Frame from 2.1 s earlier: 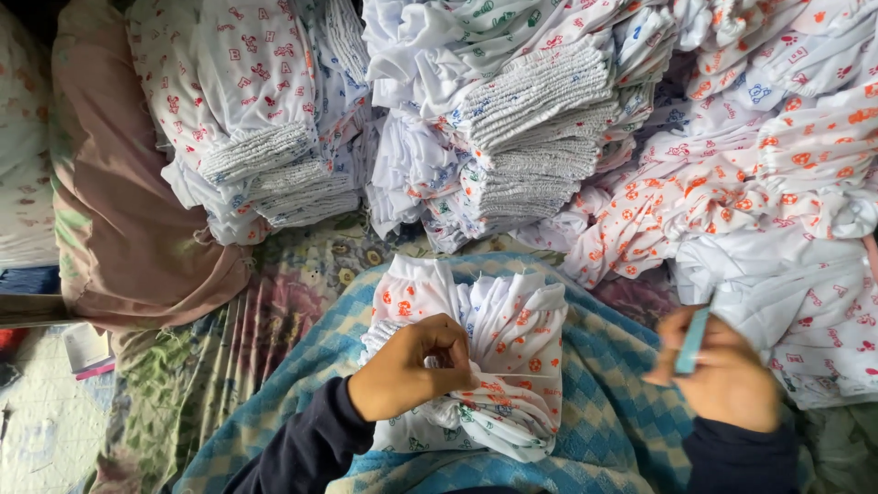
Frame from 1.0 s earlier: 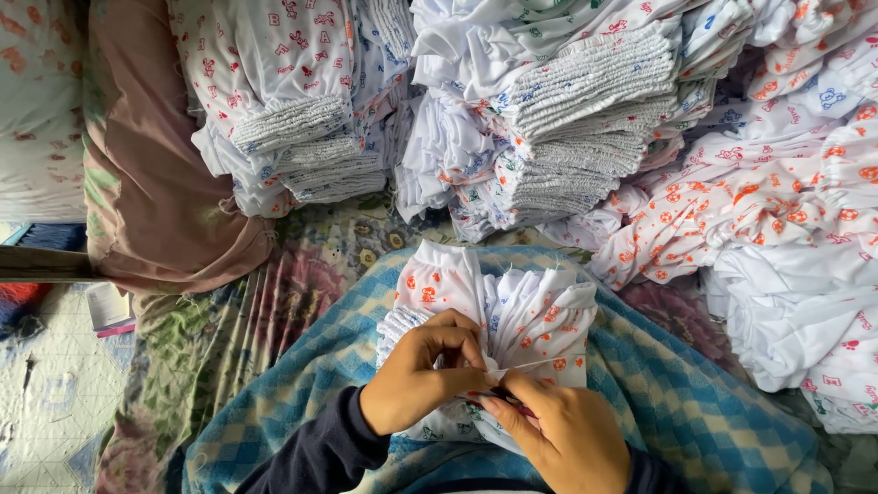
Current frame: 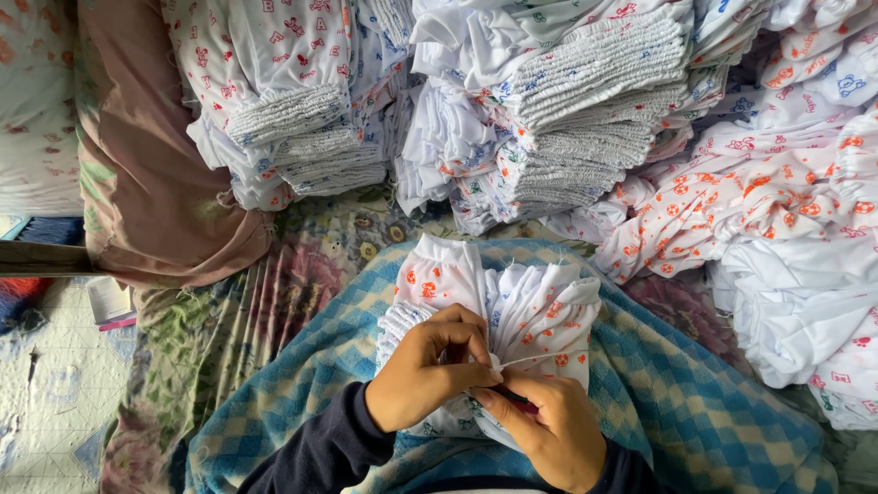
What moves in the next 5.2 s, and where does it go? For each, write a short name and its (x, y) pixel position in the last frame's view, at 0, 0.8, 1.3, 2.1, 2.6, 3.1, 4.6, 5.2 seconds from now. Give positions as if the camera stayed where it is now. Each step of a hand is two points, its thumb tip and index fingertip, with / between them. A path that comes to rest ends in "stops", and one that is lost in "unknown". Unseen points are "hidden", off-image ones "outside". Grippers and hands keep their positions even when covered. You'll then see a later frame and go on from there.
teal and pink thread snips: (519, 401) (518, 399) (577, 349) (634, 384) (654, 389) (695, 404) (681, 356) (645, 368)
thin white elastic strand: (530, 358) (528, 357) (526, 332) (591, 349) (594, 390) (617, 379) hidden hidden
left hand: (499, 376)/(485, 375) (498, 374)/(484, 373) (515, 317)/(507, 322) (571, 336)/(567, 347) (579, 355)/(573, 373) (574, 344)/(556, 362) (580, 304)/(576, 315) (628, 365)/(629, 362)
right hand: (478, 393)/(488, 408) (476, 392)/(487, 414) (523, 355)/(517, 341) (586, 350)/(582, 340) (577, 379)/(617, 401) (613, 377)/(636, 388) (629, 334)/(640, 349) (668, 367)/(669, 347)

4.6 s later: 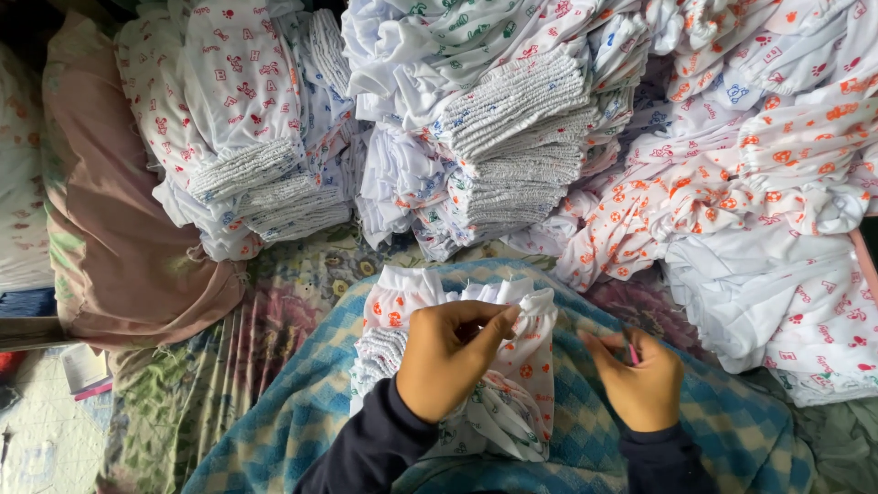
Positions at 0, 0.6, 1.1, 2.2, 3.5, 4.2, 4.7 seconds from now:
stack of printed white baby pants: (454, 362) (454, 362) (454, 362) (451, 372) (475, 257) (448, 211) (455, 366)
teal and pink thread snips: (632, 353) (605, 371) stops
left hand: (517, 314)/(518, 325) (568, 365)/(573, 363) (661, 423)/(658, 413) (398, 300)/(386, 334) (548, 391)/(588, 353) (361, 205)/(357, 183) (405, 475)/(399, 466)
right hand: (585, 338)/(597, 351) (620, 364)/(621, 346) (667, 421)/(676, 398) (479, 404)/(483, 371) (492, 293)/(510, 318) (526, 246)/(433, 151) (485, 484)/(468, 456)

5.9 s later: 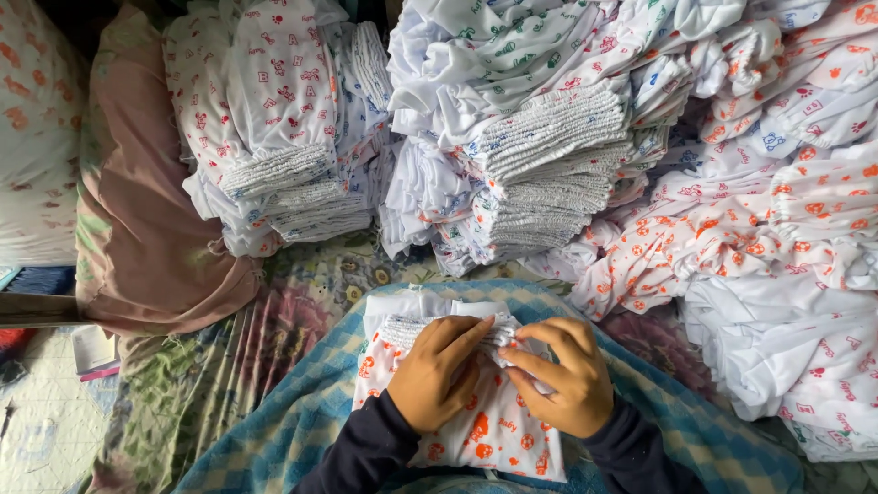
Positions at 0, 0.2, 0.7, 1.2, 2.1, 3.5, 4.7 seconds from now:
left hand: (475, 363)/(493, 318) (484, 376)/(504, 336) (478, 401)/(504, 362) (477, 384)/(501, 343) (477, 401)/(501, 351) (463, 402)/(482, 349) (457, 380)/(488, 337)
right hand: (511, 355)/(504, 352) (509, 365)/(509, 365) (516, 358)/(514, 344) (507, 365)/(508, 363) (514, 351)/(518, 332) (503, 348)/(515, 328) (519, 367)/(505, 345)

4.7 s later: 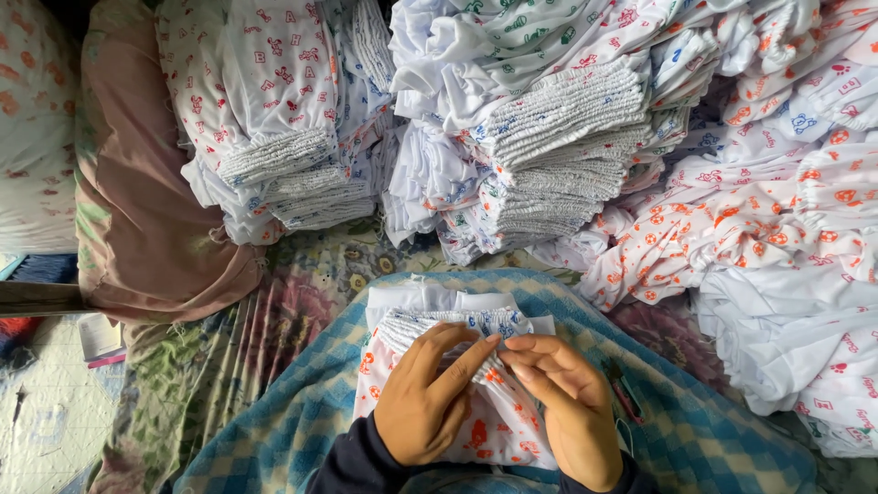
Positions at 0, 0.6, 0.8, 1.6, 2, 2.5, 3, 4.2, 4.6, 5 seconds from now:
left hand: (460, 382)/(493, 339) (459, 391)/(493, 344) (448, 400)/(486, 359) (447, 401)/(486, 350) (445, 397)/(479, 346) (447, 387)/(485, 340) (452, 404)/(489, 356) (454, 392)/(486, 339) (438, 409)/(469, 358) (433, 412)/(463, 354)
right hand: (525, 368)/(511, 344) (513, 364)/(511, 329) (535, 326)/(535, 304) (499, 362)/(497, 357) (494, 377)/(482, 369) (506, 385)/(506, 384) (488, 390)/(490, 396) (514, 378)/(484, 365) (498, 324)/(501, 319) (492, 334)/(496, 321)

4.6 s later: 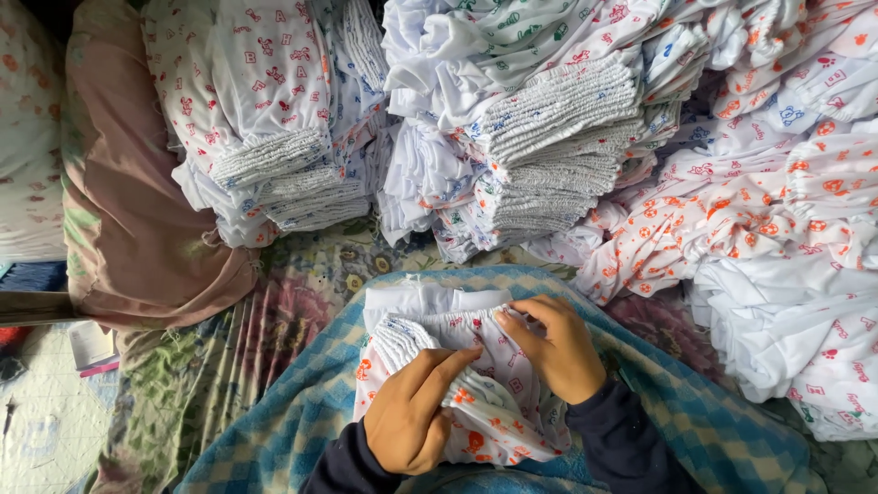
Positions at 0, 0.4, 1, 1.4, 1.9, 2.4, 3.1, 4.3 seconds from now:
left hand: (445, 403)/(474, 351) (440, 405)/(467, 347) (441, 399)/(469, 338) (445, 394)/(476, 341) (450, 400)/(484, 344) (434, 411)/(468, 356) (436, 406)/(467, 346) (429, 421)/(469, 359)
right hand: (500, 318)/(502, 313) (495, 327)/(498, 315) (484, 377)/(488, 333) (489, 361)/(490, 334) (528, 333)/(500, 333) (492, 343)/(481, 320) (494, 345)/(485, 329) (505, 324)/(490, 325)

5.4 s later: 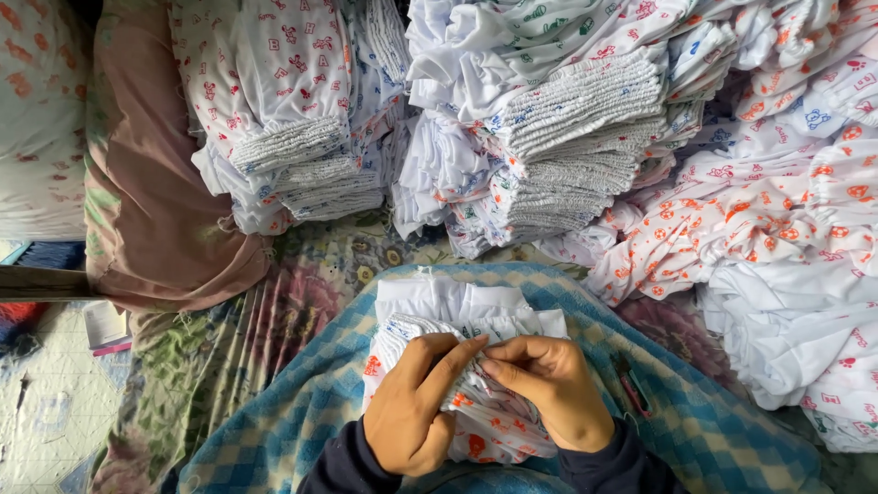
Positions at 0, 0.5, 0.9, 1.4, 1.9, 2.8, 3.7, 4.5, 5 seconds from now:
stack of printed white baby pants: (469, 370) (472, 371) (470, 374) (470, 376) (467, 379) (466, 380) (470, 375) (480, 355) (477, 362)
left hand: (443, 403)/(479, 340) (453, 400)/(490, 334) (437, 443)/(479, 372) (427, 403)/(466, 350) (440, 421)/(480, 351) (434, 426)/(480, 360) (437, 413)/(479, 350) (473, 354)/(513, 308) (474, 374)/(504, 306)
right hand: (486, 367)/(482, 363) (511, 342)/(488, 352) (471, 328)/(476, 327) (497, 351)/(497, 337) (490, 368)/(492, 334) (499, 370)/(489, 336) (497, 367)/(488, 327) (588, 423)/(594, 426) (582, 424)/(577, 424)

